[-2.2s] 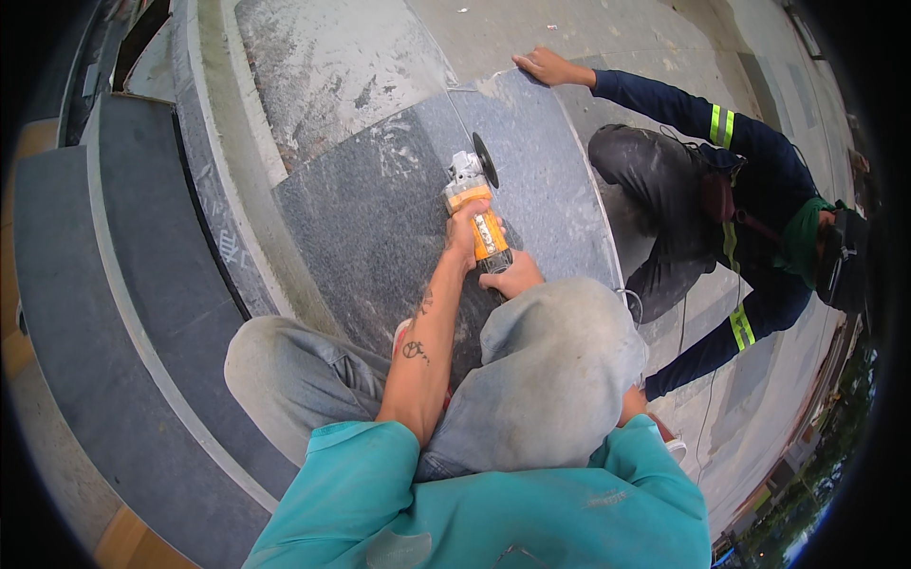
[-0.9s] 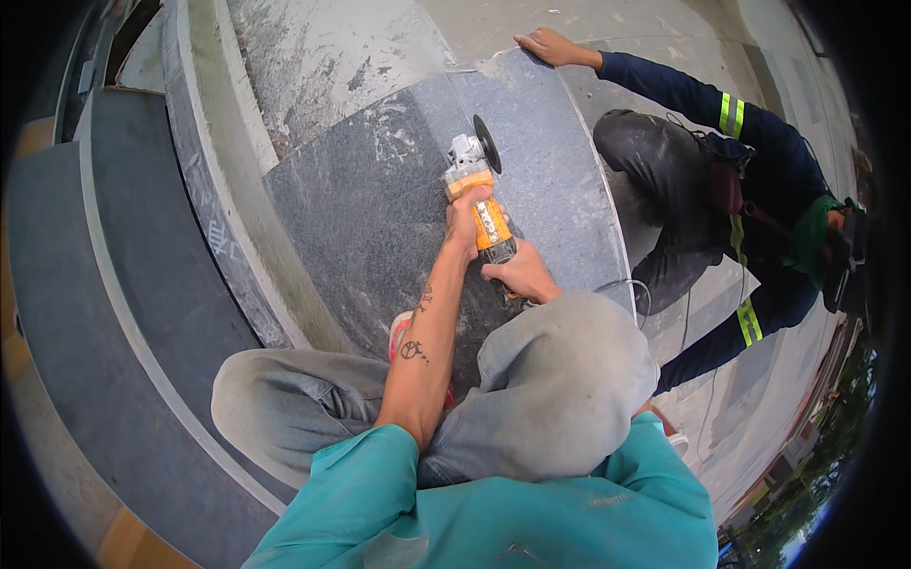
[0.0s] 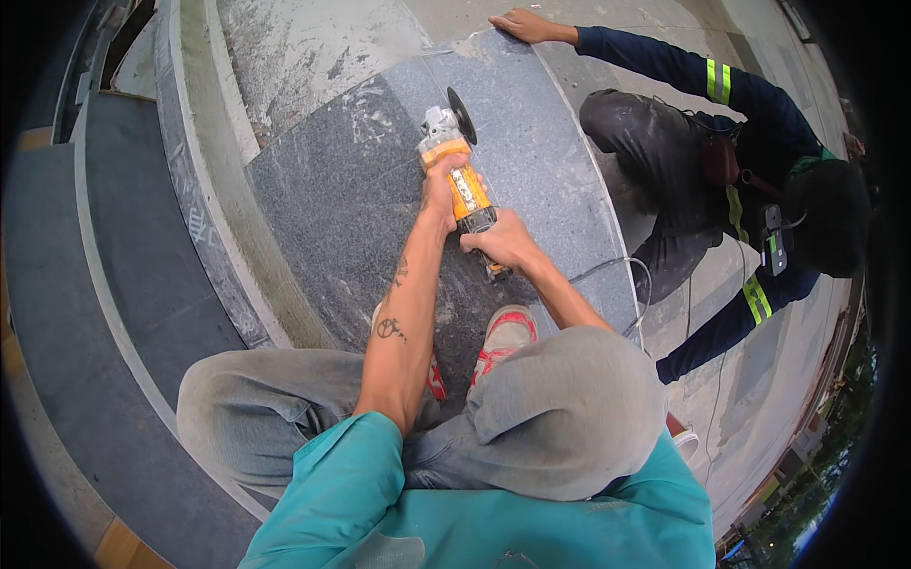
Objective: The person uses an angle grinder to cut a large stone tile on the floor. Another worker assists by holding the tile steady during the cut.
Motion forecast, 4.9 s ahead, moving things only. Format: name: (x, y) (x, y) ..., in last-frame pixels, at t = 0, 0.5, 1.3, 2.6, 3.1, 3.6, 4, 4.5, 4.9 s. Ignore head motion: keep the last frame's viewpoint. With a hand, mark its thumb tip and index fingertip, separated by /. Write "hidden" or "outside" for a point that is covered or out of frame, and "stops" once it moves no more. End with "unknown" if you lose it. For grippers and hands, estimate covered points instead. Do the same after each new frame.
yellow angle grinder: (455, 168) (459, 171) (457, 170) (459, 176) (452, 165) (384, 169) (435, 166) (433, 174) (452, 177)
left hand: (461, 156)/(469, 156) (466, 161)/(472, 161) (463, 158)/(471, 159) (467, 163)/(473, 163) (459, 153)/(466, 153) (367, 138)/(389, 136) (431, 147)/(445, 146) (438, 162)/(449, 156) (455, 163)/(472, 167)
right hand: (467, 244)/(473, 235) (471, 248)/(476, 238) (469, 247)/(476, 237) (471, 251)/(476, 241) (464, 241)/(472, 229) (456, 281)/(468, 262) (463, 237)/(498, 192) (446, 251)/(468, 221) (461, 253)/(477, 226)

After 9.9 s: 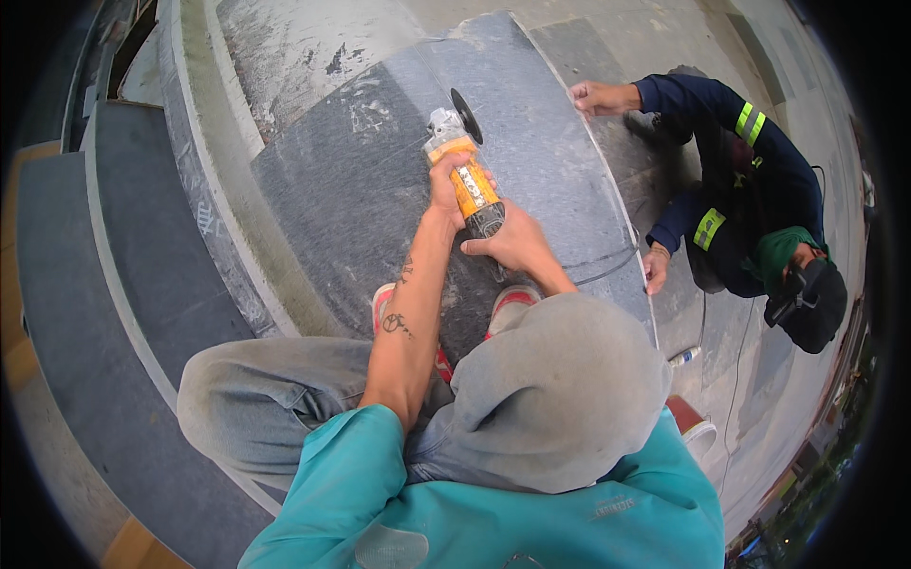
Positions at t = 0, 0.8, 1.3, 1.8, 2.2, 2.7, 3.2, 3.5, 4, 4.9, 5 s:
yellow angle grinder: (463, 171) (475, 177) (467, 170) (479, 180) (472, 170) (487, 180) (477, 173) (480, 180) (484, 187) stops
left hand: (463, 154)/(479, 158) (476, 161)/(492, 165) (469, 153)/(485, 159) (479, 165)/(494, 167) (474, 154)/(489, 156) (489, 164)/(503, 164) (478, 158)/(493, 162) (482, 164)/(496, 169) (484, 173)/(499, 176) stops
right hand: (470, 249)/(494, 214) (481, 257)/(505, 219) (475, 248)/(501, 211) (484, 262)/(506, 223) (480, 251)/(506, 211) (492, 262)/(515, 225) (482, 253)/(510, 218) (485, 259)/(509, 224) (490, 268)/(512, 232) stops

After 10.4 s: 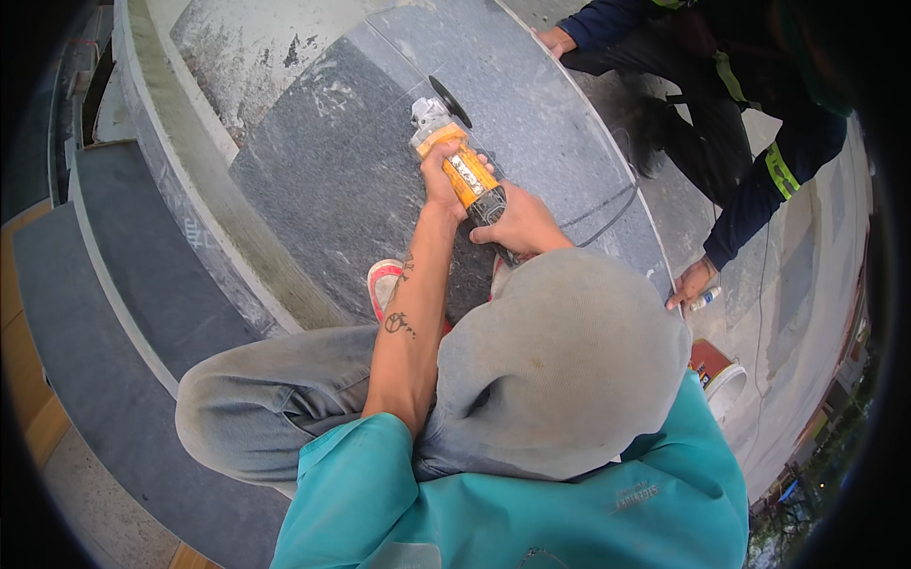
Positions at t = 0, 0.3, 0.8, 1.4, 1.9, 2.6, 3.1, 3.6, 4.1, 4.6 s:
yellow angle grinder: (454, 159) (466, 172) (468, 174) (467, 174) (473, 180) (467, 175) (473, 179) (475, 184) (461, 169) (473, 182)
left hand: (449, 145)/(467, 148) (466, 157)/(481, 154) (468, 160)/(484, 160) (467, 159)/(484, 163) (473, 166)/(485, 164) (466, 160)/(480, 157) (474, 165)/(485, 158) (476, 170)/(489, 165) (460, 155)/(475, 152) (473, 169)/(486, 164)
right hand: (483, 242)/(496, 205) (492, 252)/(506, 216) (493, 252)/(508, 215) (495, 252)/(509, 216) (498, 257)/(514, 220) (494, 253)/(508, 214) (499, 256)/(514, 216) (502, 259)/(516, 219) (490, 247)/(505, 212) (499, 258)/(515, 221)

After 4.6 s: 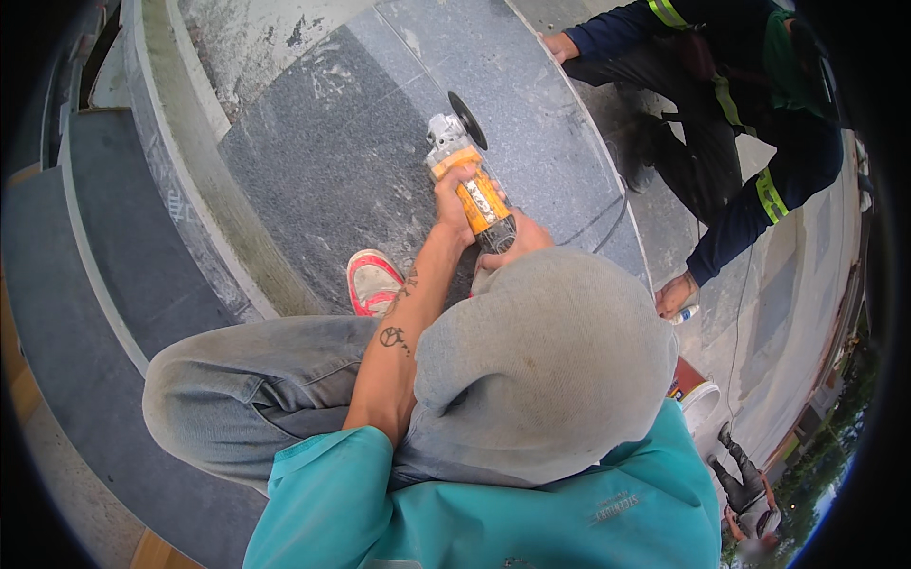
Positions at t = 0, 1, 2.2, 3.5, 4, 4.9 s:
yellow angle grinder: (467, 182) (470, 188) (472, 189) (476, 191) (476, 196) (384, 129)
left hand: (470, 169)/(482, 165) (473, 173)/(487, 171) (477, 175)/(489, 173) (480, 179)/(494, 178) (481, 185)/(492, 183) (359, 101)/(392, 98)
right hand: (486, 261)/(504, 225) (486, 263)/(501, 226) (496, 253)/(513, 224) (499, 245)/(513, 225) (503, 260)/(520, 231) (442, 219)/(470, 176)

